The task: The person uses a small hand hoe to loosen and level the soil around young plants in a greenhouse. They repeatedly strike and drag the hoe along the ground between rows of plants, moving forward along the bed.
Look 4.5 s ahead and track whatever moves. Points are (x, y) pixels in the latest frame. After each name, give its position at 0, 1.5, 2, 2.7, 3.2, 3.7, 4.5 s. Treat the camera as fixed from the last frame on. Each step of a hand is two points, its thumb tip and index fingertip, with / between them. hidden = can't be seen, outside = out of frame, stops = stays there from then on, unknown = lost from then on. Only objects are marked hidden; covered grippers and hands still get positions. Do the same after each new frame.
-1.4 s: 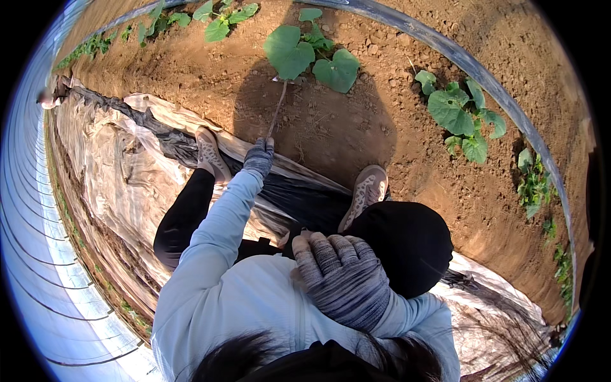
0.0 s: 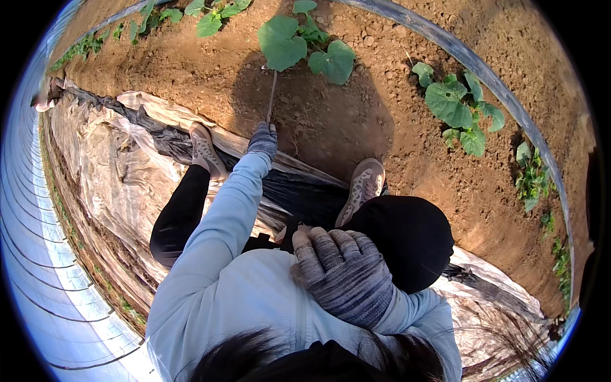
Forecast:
small hand hoe: (272, 97) (307, 112) (309, 151) (310, 141) (337, 136) (343, 99) (336, 137)
left hand: (271, 124)/(266, 127) (299, 153)/(291, 152) (295, 190)/(287, 185) (288, 173)/(283, 169) (319, 164)/(311, 156) (326, 127)/(323, 131) (316, 175)/(306, 165)
right hand: (300, 268)/(303, 234) (293, 268)/(293, 236) (273, 308)/(275, 282) (307, 303)/(321, 282) (361, 265)/(371, 250) (343, 281)/(344, 260) (344, 286)/(343, 266)

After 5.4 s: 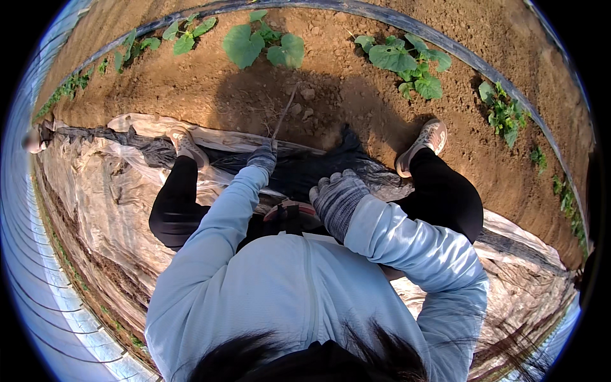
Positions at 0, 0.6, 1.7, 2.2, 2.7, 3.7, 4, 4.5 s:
small hand hoe: (284, 113) (292, 96) (272, 121) (281, 101) (294, 121) (317, 90) (321, 89) (336, 143)
left hand: (275, 142)/(267, 143) (283, 125)/(274, 127) (265, 153)/(258, 157) (275, 134)/(264, 135) (284, 154)/(275, 152) (312, 123)/(305, 122) (308, 114)/(309, 121) (317, 176)/(310, 171)

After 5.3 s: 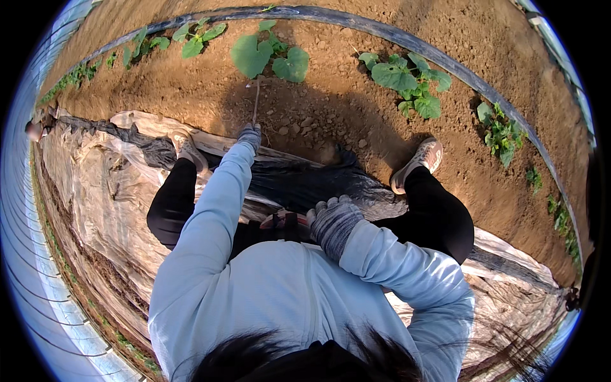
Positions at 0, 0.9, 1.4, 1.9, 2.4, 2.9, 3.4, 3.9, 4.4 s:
small hand hoe: (256, 103) (280, 108) (271, 116) (252, 87) (288, 52) (297, 72) (303, 58) (326, 91) (359, 138)
round pink garden seat with black strap: (284, 223) (284, 223) (284, 223) (284, 223) (313, 228) hidden hidden hidden hidden
left hand: (257, 124)/(250, 127) (276, 132)/(268, 133) (259, 157)/(252, 151) (223, 163)/(221, 156) (271, 95)/(271, 100) (273, 107)/(270, 108) (295, 79)/(290, 91) (338, 123)/(338, 133) (363, 184)/(357, 186)
right hand: (319, 229)/(319, 218) (321, 229)/(321, 216) (318, 222)/(323, 205) (311, 209)/(315, 191) (320, 212)/(321, 205) (280, 208)/(282, 204) (377, 186)/(378, 185) unknown

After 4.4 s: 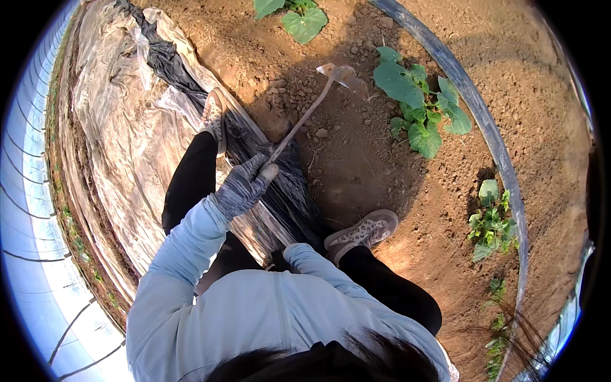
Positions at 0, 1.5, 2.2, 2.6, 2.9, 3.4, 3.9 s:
small hand hoe: (305, 117) (290, 141) (311, 127) (313, 99) (321, 74) (310, 96) (273, 117)
left hand: (276, 167)/(275, 167) (287, 173)/(288, 156) (293, 154)/(289, 150) (295, 127)/(290, 124) (311, 101)/(302, 93) (290, 124)/(286, 113) (267, 152)/(263, 146)

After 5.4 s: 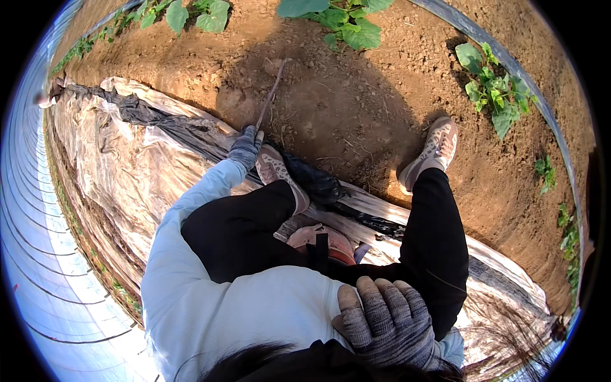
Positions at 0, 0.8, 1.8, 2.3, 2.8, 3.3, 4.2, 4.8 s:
small hand hoe: (270, 95) (262, 70) (243, 55) (235, 83) (251, 53) (260, 80) (313, 73) (297, 93)
left hand: (260, 134)/(253, 129) (256, 100)/(249, 98) (247, 90)/(242, 89) (233, 120)/(227, 115) (253, 85)/(245, 85) (253, 118)/(247, 113) (299, 109)/(293, 103) (281, 134)/(274, 128)
right hand: (338, 321)/(349, 290) (341, 312)/(354, 284) (339, 304)/(347, 277) (337, 308)/(348, 279) (341, 309)/(354, 279) (343, 312)/(357, 283) (352, 309)/(361, 281) (355, 317)/(365, 290)

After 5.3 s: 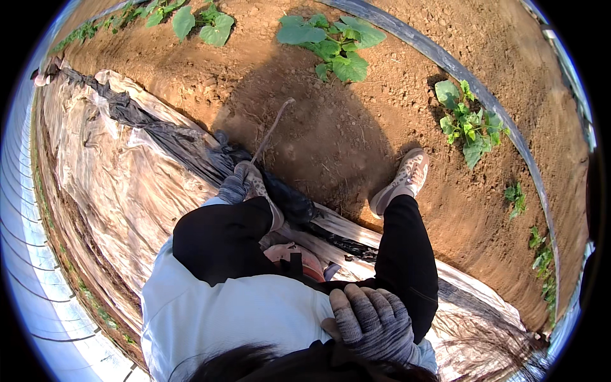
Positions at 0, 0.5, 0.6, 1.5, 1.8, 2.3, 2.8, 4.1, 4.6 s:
small hand hoe: (271, 130) (273, 87) (261, 94) (246, 41) (231, 57) (213, 89) (236, 52) (241, 74) (261, 97)
left hand: (253, 167)/(245, 161) (257, 116)/(248, 110) (250, 124)/(242, 120) (239, 61)/(231, 64) (224, 79)/(220, 77) (202, 118)/(197, 119) (226, 79)/(219, 80) (229, 100)/(223, 101) (251, 128)/(240, 126)
right hand: (330, 320)/(339, 295) (325, 311)/(336, 284) (321, 311)/(335, 284) (341, 281)/(354, 253) (346, 272)/(356, 243) (334, 284)/(340, 254) (333, 282)/(339, 252) (312, 313)/(322, 282) (313, 337)/(314, 310)

